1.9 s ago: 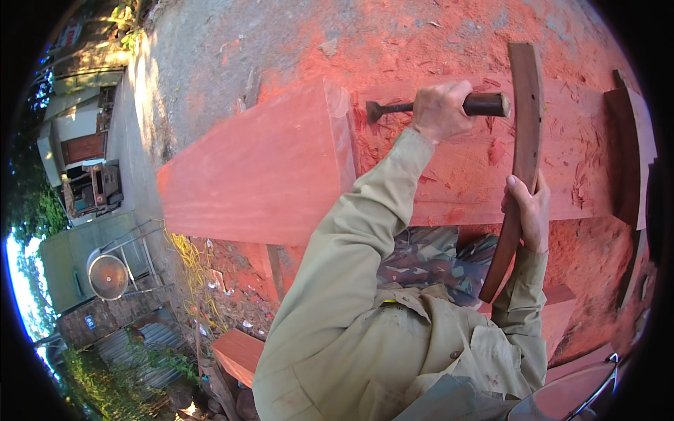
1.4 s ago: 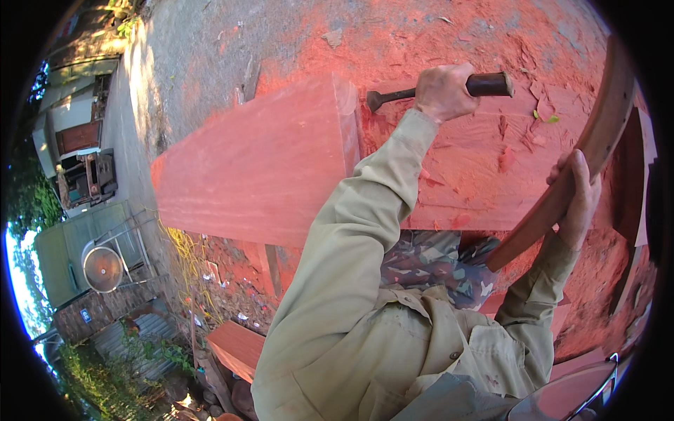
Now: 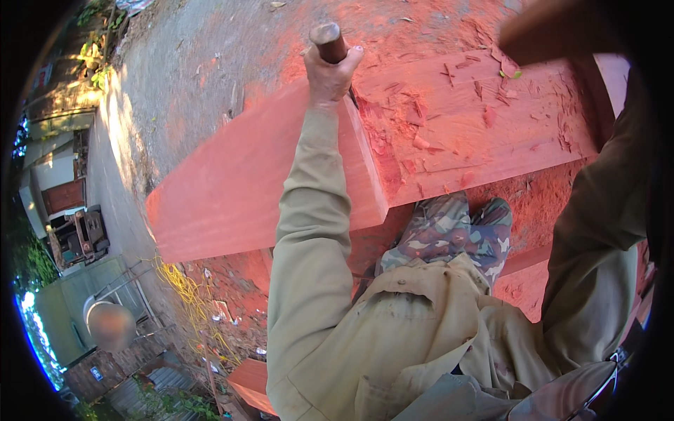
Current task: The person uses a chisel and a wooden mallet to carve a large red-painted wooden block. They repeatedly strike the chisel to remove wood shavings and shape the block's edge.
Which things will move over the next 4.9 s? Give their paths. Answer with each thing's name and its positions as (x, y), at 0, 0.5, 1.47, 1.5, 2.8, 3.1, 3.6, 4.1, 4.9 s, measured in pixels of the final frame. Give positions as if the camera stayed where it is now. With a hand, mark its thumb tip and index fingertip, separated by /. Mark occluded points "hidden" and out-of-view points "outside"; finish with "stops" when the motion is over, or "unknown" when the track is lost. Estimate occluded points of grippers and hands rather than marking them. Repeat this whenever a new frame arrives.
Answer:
steel chisel with dark wooden handle: (336, 59) (314, 52) (406, 65) (429, 54) (437, 101) (435, 101) (430, 104) (446, 125) (432, 96)
curved wooden bar mallet: (558, 29) (523, 79) (528, 135) (535, 139) (555, 117) (523, 114) (548, 112) (525, 133) (549, 111)
left hand: (357, 49)/(349, 54) (311, 23)/(308, 35) (410, 41)/(405, 41) (445, 49)/(439, 44) (467, 91)/(460, 86) (463, 93)/(455, 89) (457, 95)/(451, 91) (475, 110)/(469, 104) (463, 89)/(456, 83)
right hand: (491, 10)/outside (459, 52)/(480, 16) (508, 139)/(517, 121) (518, 140)/(526, 125) (543, 108)/(543, 108) (516, 126)/(517, 122) (535, 114)/(533, 114) (515, 137)/(517, 139) (527, 114)/(528, 115)

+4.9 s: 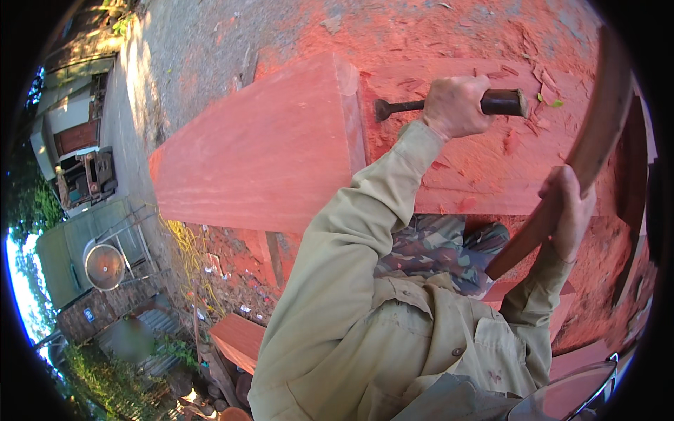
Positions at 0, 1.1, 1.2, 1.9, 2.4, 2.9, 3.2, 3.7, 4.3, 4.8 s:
steel chisel with dark wooden handle: (451, 104) (453, 106) (455, 106) (446, 105) (441, 102) (333, 31) (346, 62) (357, 65) (386, 27) (359, 24)
curved wooden bar mallet: (581, 168) (547, 138) (561, 140) (537, 142) (545, 151) (544, 172) (556, 190) (441, 89) (521, 171) (527, 178)
left hand: (490, 106)/(483, 96) (493, 106)/(485, 96) (493, 106)/(484, 98) (484, 104)/(478, 95) (477, 103)/(470, 95) (401, 21)/(389, 23) (381, 46)/(367, 49) (382, 41)/(371, 29) (409, 12)/(397, 13) (391, 9)/(381, 14)
right hand: (556, 163)/(556, 162) (530, 154)/(537, 144) (546, 152)/(550, 147) (525, 165)/(531, 150) (531, 160)/(534, 155) (529, 178)/(533, 166) (534, 197)/(556, 163) (442, 135)/(480, 110) (498, 190)/(522, 172) (501, 194)/(524, 175)

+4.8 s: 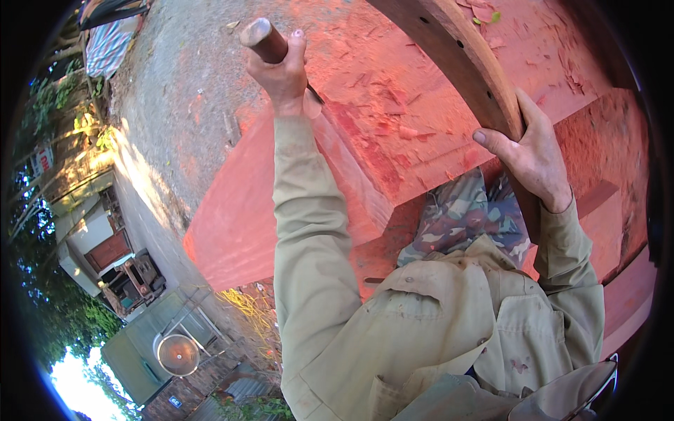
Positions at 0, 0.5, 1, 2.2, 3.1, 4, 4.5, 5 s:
steel chisel with dark wooden handle: (282, 59) (264, 80) (268, 79) (379, 45) (368, 43) (416, 69) stops
curved wooden bar mallet: (495, 103) (498, 68) (256, 46) (530, 40) (484, 22) (541, 77) (552, 61) (564, 50)
left hand: (299, 31)/(293, 40) (273, 53)/(266, 61) (276, 51)/(269, 55) (408, 24)/(399, 18) (394, 19)/(384, 18) (452, 51)/(443, 48) (452, 53)/(440, 50) (450, 54)/(436, 50)
right hand: (478, 133)/(493, 102) (450, 75)/(464, 7) (296, 69)/(307, 38) (521, 48)/(525, 57) (465, 28)/(469, 29) (529, 84)/(534, 89) (543, 73)/(543, 79) (550, 60)/(549, 59)

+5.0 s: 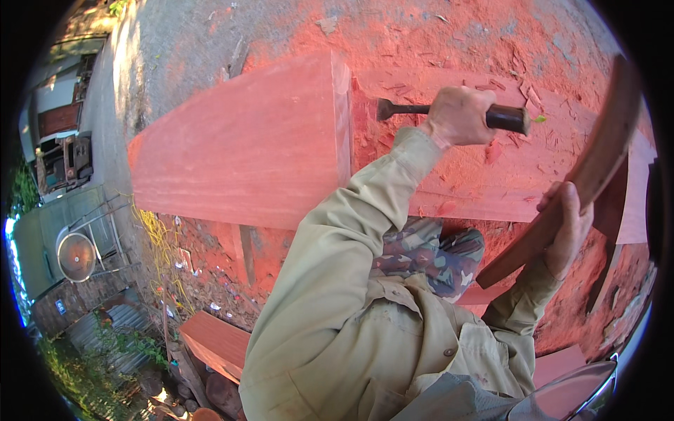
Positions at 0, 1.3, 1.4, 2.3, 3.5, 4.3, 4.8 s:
steel chisel with dark wooden handle: (454, 113) (451, 114) (450, 114) (451, 120) (451, 122) (430, 115) (418, 45)
curved wooden bar mallet: (582, 184) (548, 173) (578, 185) (553, 181) (569, 180) (549, 173) (541, 221)
left hand: (492, 121)/(484, 111) (488, 120)/(480, 112) (487, 119)/(480, 112) (491, 127)/(484, 120) (494, 126)/(482, 117) (470, 117)/(459, 112) outside
right hand: (569, 183)/(565, 180) (538, 178)/(540, 179) (559, 176)/(553, 180) (540, 178)/(539, 183) (559, 178)/(555, 181) (532, 175)/(533, 178) (526, 224)/(525, 225)

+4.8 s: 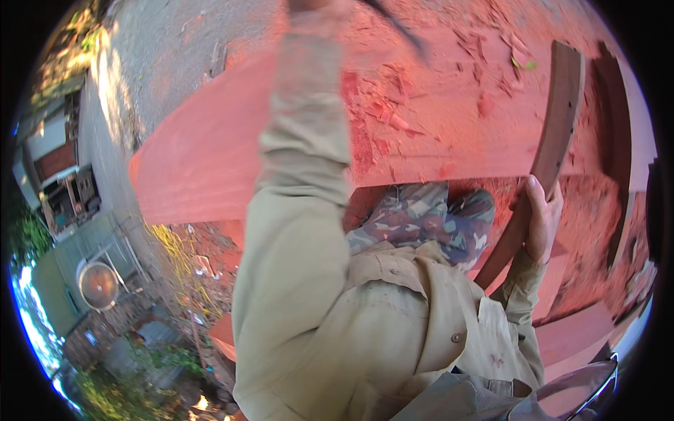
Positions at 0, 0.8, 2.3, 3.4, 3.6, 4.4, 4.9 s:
steel chisel with dark wooden handle: (374, 7) (365, 38) (432, 122) (424, 121) (431, 134) (428, 98) (427, 152)
curved wooden bar mallet: (547, 171) (530, 215) (548, 162) (517, 151) (557, 163) (569, 156) (560, 153)
left hand: outside (400, 37)/(387, 40) (475, 121)/(460, 116) (459, 119)/(450, 115) (468, 125)/(457, 117) (468, 97)/(455, 91) (465, 134)/(452, 129)
right hand: (531, 175)/(531, 177) (511, 224)/(516, 217) (524, 183)/(530, 170) (505, 171)/(511, 158) (539, 172)/(536, 172) (544, 159)/(542, 160) (544, 158)/(541, 159)

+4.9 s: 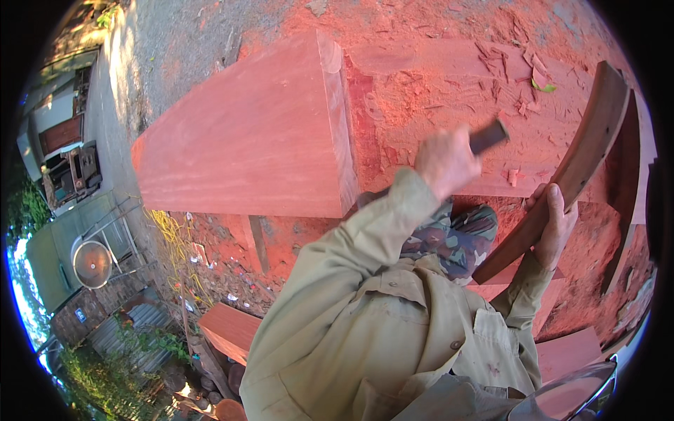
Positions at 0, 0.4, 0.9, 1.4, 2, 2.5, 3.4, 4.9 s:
steel chisel with dark wooden handle: (437, 165) (449, 162) (491, 170) (520, 223) (446, 180) (445, 177) (442, 173) (439, 196)
curved wooden bar mallet: (569, 181) (564, 212) (573, 251) (578, 248) (563, 255) (564, 248) (536, 225) (554, 246)
left hand: (477, 151)/(465, 144) (489, 161)/(482, 152) (536, 195)/(531, 181) (550, 259)/(545, 240) (488, 190)/(479, 181) (487, 185)/(477, 179) (480, 177)/(471, 172) (480, 203)/(468, 199)
right hand: (553, 184)/(550, 184) (550, 216)/(547, 215) (561, 248)/(558, 245) (560, 257)/(566, 245) (547, 258)/(546, 253) (540, 254)/(541, 249) (509, 236)/(516, 227) (525, 257)/(530, 246)

